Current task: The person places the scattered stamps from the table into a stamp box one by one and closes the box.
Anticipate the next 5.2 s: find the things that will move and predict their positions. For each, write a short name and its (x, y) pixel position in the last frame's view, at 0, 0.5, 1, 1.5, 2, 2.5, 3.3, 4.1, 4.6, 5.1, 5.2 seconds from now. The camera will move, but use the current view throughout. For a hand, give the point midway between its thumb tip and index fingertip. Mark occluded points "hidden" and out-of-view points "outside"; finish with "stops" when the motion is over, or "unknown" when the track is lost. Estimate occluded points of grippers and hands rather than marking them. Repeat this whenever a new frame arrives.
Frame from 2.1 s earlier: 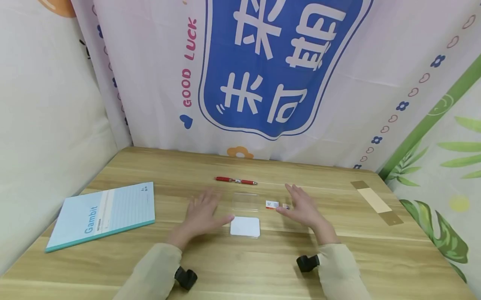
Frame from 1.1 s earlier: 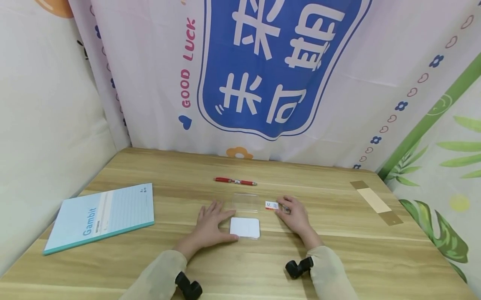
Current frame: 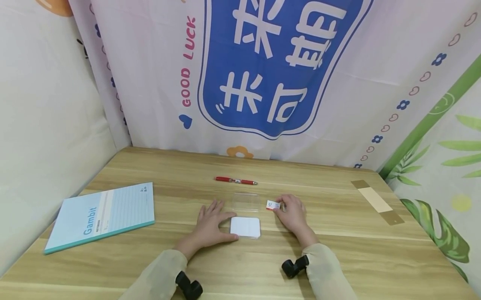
white stamp with red stripe: (274, 205) (273, 206) (266, 206) (243, 222) (238, 224) stops
right hand: (268, 205) (267, 204) (261, 204) (240, 219) (235, 222) (234, 223) (265, 203) (282, 206) stops

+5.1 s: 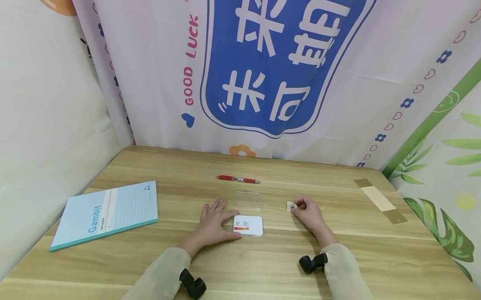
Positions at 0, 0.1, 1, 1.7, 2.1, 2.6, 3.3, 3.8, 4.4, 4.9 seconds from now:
small beige stamp: (292, 206) (291, 206) (272, 215) (258, 223) stops
clear plastic box lid: (249, 200) (249, 200) (249, 200) (249, 200) (249, 200) (249, 200) (249, 201) (249, 200) (249, 215) (248, 224)
right hand: (286, 206) (286, 206) (266, 211) (251, 221) (250, 220) (258, 203) (254, 200) (254, 200) (254, 214) (254, 223)

